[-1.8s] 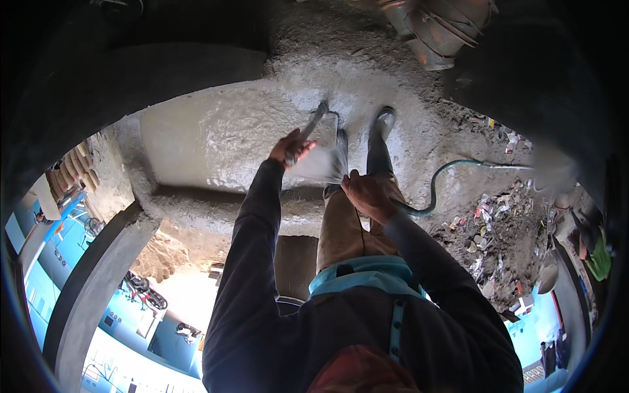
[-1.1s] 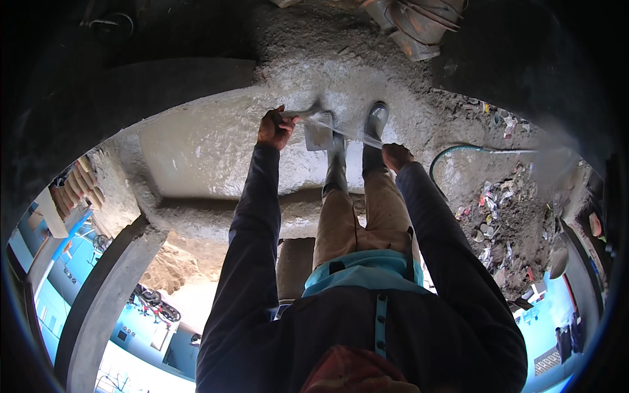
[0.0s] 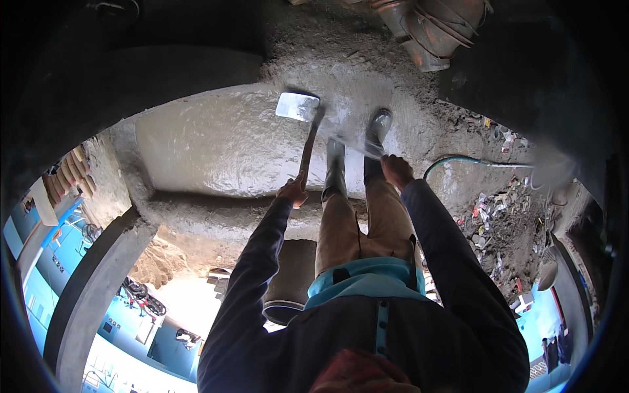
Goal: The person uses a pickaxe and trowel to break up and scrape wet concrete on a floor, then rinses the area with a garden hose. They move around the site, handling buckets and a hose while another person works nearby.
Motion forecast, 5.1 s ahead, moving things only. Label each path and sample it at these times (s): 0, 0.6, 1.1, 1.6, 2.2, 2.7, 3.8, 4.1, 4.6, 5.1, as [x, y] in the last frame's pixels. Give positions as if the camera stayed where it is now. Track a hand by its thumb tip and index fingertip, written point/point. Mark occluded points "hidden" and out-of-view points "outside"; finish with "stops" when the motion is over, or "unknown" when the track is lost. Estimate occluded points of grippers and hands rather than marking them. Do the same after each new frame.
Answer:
hoe with clean steel blade: [311, 138] [314, 128] [373, 110] [455, 103] [455, 85] stops
green garden hose: [432, 165] [420, 176] [436, 190] [437, 217] [412, 225] [412, 218] [384, 203] [403, 219] [443, 269] [462, 312]
left hand: [304, 193]/[299, 171] [305, 155]/[306, 150] [371, 118]/[376, 129] [466, 82]/[470, 92] [335, 70]/[349, 75] [205, 130]/[214, 128] [331, 193]/[339, 205] [341, 165]/[344, 184] [471, 250]/[479, 230] [447, 311]/[455, 302]
right hand: [383, 166]/[385, 166] [329, 187]/[338, 181] [395, 185]/[397, 184] [401, 201]/[401, 204] [369, 201]/[370, 195] [359, 199]/[359, 196] [325, 148]/[331, 146] [351, 225]/[352, 218] [450, 264]/[446, 238] [441, 265]/[447, 252]

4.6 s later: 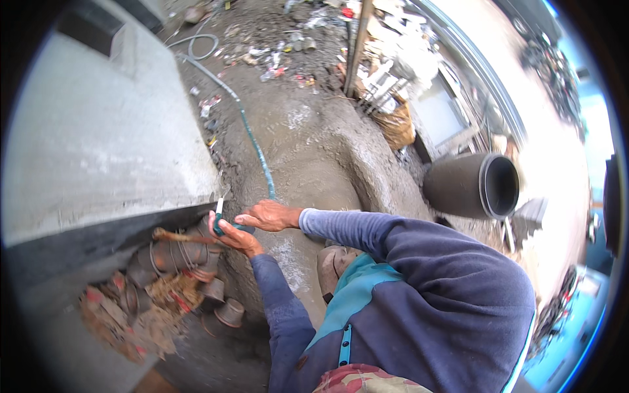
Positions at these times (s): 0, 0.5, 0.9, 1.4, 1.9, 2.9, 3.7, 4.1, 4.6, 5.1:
green garden hose: [268, 179] [266, 124] [315, 94] [304, 60] [277, 37] outside outside outside [252, 10] [257, 6]
left hand: [217, 222]/[212, 214] [271, 163]/[266, 150] [330, 158]/[327, 136] [339, 98]/[334, 94] [325, 26]/[319, 31] [190, 141]/[196, 147] [183, 72]/[187, 78] [177, 66]/[181, 70] [159, 65]/[163, 68] [172, 71]/[174, 72]
right hand: [241, 220]/[243, 218] [296, 131]/[282, 137] [310, 108]/[303, 110] [318, 89]/[314, 94] [302, 58]/[306, 48] outside outside outside [249, 11]/[255, 14] [256, 10]/[264, 10]

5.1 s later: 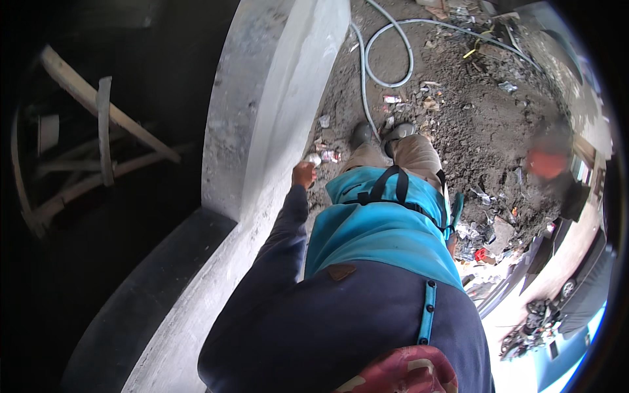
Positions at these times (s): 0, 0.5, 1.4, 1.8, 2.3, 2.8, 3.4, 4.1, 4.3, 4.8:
green garden hose: [456, 214] [428, 239] [355, 237] [369, 240] [377, 241] [387, 252] [402, 275] [425, 241] [401, 237] [409, 227]
clear plastic bottle with red label: [393, 211] [393, 211] [393, 211] [393, 211] [392, 208] [389, 224] [398, 212] [400, 153] [419, 118] [427, 99]
left hand: [313, 164]/[314, 166] [309, 188]/[309, 182] [399, 161]/[395, 157] [391, 202]/[390, 197] [391, 214]/[400, 208] [395, 230]/[406, 234] [412, 242]/[420, 247] [428, 192]/[444, 193] [462, 161]/[471, 162] [483, 153]/[488, 154]
right hand: [444, 231]/[446, 234] [430, 250]/[431, 253] [324, 276]/[318, 276] [341, 261]/[336, 263] [340, 263]/[338, 267] [395, 265]/[389, 268] [415, 279]/[412, 284] [443, 225]/[429, 235] [470, 194]/[449, 204] [487, 177]/[467, 185]

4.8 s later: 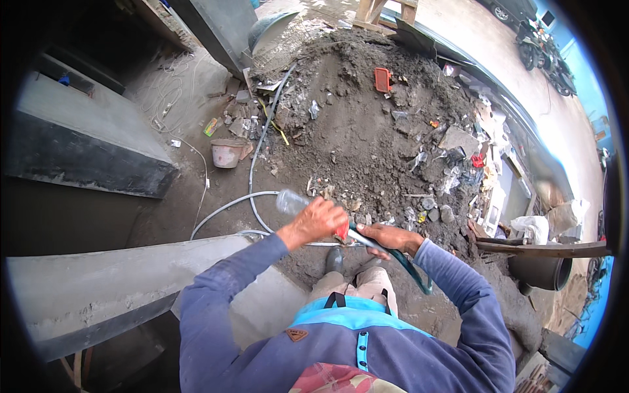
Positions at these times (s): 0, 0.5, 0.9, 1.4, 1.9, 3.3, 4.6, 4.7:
green garden hose: [413, 273] [372, 145] [385, 164] stops
clear plastic bottle with red label: [313, 214] [257, 65] [269, 110] [269, 110] hidden hidden hidden hidden
left hand: [339, 223]/[341, 219] [268, 69]/[273, 55] [340, 257]/[337, 247] [377, 242]/[375, 242] [430, 256]/[425, 253] [518, 320]/[515, 317] [558, 288]/[559, 282] [557, 288]/[559, 283]
right hand: [360, 228]/[365, 245] [438, 270]/[432, 271] [381, 356]/[376, 360] [400, 354]/[397, 353] [424, 349]/[420, 347] outside [536, 340]/[535, 340] [537, 334]/[536, 335]

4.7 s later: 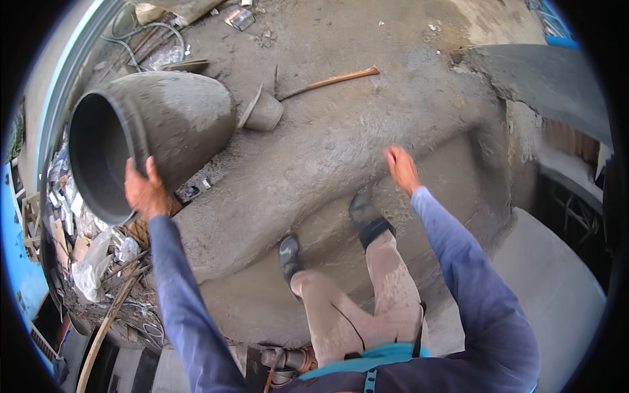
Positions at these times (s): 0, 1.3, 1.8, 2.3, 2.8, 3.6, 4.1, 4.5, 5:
cement-caked hoe: [322, 84] [332, 77] [451, 188] [392, 183] [270, 314] [188, 392] [147, 383] [145, 380] [145, 376]
trowel with pale handle: [462, 369] [462, 369] [462, 369] [462, 369] [452, 365] outside outside outside outside
left hand: [152, 156]/[131, 161] [144, 174]/[122, 178] [201, 151]/[159, 147] [431, 231]/[428, 216] [389, 384]/[367, 379] outside outside outside outside
right hand: [391, 161]/[392, 159] [376, 86]/[386, 78] [467, 255]/[467, 254] [505, 325]/[501, 318] [456, 360]/[452, 357] [343, 381]/[352, 374] outside/[231, 385] outside outside

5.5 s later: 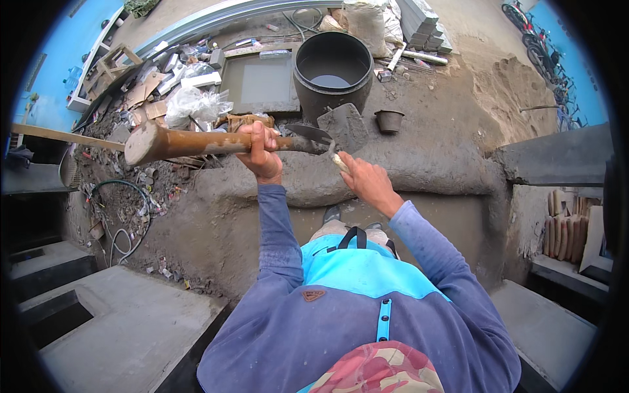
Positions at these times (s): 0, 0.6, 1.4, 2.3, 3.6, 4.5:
cement-caked hoe: [241, 143] [231, 145] [214, 152] [234, 155] [265, 164] [260, 166]
trowel with pale handle: [319, 140] [333, 103] [344, 130] [317, 144] [323, 140] [345, 128]
left hand: [258, 124]/[258, 137] [246, 123]/[247, 134] [225, 126]/[233, 140] [207, 146]/[222, 145] [223, 174]/[247, 168] [224, 161]/[250, 164]
right hand: [343, 177]/[342, 157] [353, 148]/[360, 142] [362, 168]/[370, 164] [333, 178]/[337, 161] [355, 173]/[355, 151] [359, 140]/[368, 137]

